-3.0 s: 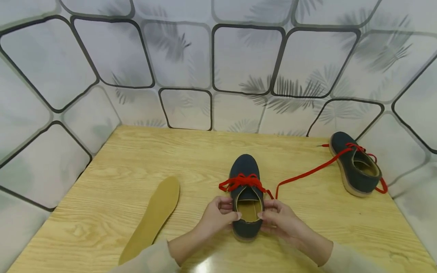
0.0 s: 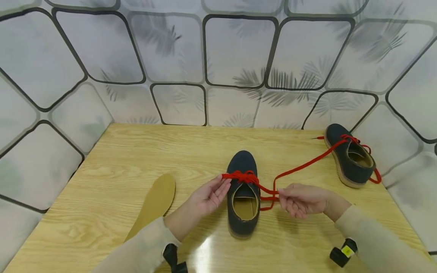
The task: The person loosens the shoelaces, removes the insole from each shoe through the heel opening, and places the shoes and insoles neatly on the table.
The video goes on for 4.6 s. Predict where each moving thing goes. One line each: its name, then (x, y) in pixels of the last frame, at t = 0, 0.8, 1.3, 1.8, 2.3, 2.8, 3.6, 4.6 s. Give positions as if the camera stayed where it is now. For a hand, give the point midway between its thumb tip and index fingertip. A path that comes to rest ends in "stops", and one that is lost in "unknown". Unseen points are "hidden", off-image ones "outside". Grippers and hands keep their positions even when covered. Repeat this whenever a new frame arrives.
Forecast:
left hand: (222, 175) (226, 172) (227, 173) (223, 163) (221, 162) (213, 162) (194, 164) (167, 165)
right hand: (279, 195) (262, 182) (259, 174) (264, 160) (264, 160) (274, 157) (291, 155) unknown

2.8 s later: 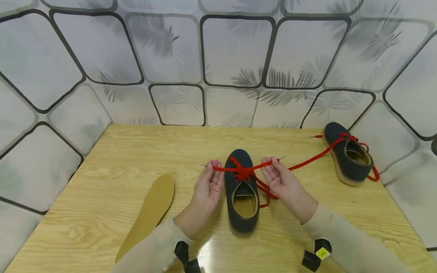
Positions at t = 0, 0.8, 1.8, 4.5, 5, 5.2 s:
left hand: (212, 161) (193, 164) (166, 165) unknown
right hand: (272, 156) (289, 154) unknown

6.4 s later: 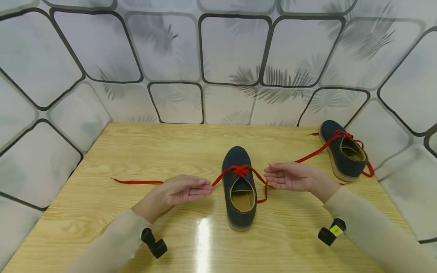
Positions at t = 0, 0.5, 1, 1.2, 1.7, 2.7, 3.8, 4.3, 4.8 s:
red shoelace: (240, 170) (240, 170) (239, 169) (239, 169) (240, 168) (238, 164) (238, 160) stops
left hand: (208, 182) (228, 172) (237, 173) (237, 173) (236, 170) (226, 162) (223, 156) (212, 149) (207, 146)
right hand: (268, 167) (251, 168) (245, 174) (244, 176) (247, 171) (252, 162) (257, 150) (267, 146) (257, 156)

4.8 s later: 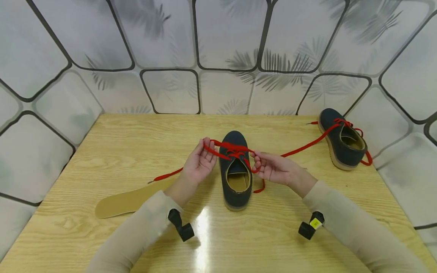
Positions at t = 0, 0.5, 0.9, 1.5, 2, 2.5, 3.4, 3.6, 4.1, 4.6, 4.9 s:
left hand: (204, 138) (198, 138) (191, 136) (177, 135) (170, 135) (169, 134) (164, 134) (162, 134) (157, 134) (152, 134) (147, 134)
right hand: (256, 149) (273, 133) (279, 132) (293, 131) (296, 133) (287, 140) (292, 134) (300, 129) (285, 144) (300, 128) (310, 127)

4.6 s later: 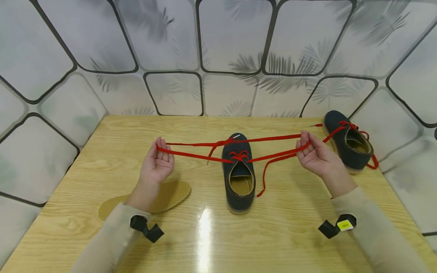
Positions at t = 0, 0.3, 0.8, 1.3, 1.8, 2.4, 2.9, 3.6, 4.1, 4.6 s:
left hand: (156, 138) (150, 138) (152, 139) (162, 146) (174, 151) (201, 161) (212, 161) (231, 161) (242, 172) (240, 173)
right hand: (305, 132) (315, 131) (326, 130) (316, 139) (317, 150) (291, 152) (270, 159) (251, 166) (246, 174) (246, 175)

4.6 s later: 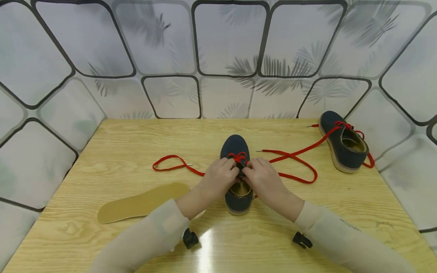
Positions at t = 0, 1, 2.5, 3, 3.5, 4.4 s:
left hand: (238, 174) (235, 162) (227, 160) (233, 157) (231, 157) (226, 153)
right hand: (243, 175) (251, 166) (256, 168) (245, 161) stops

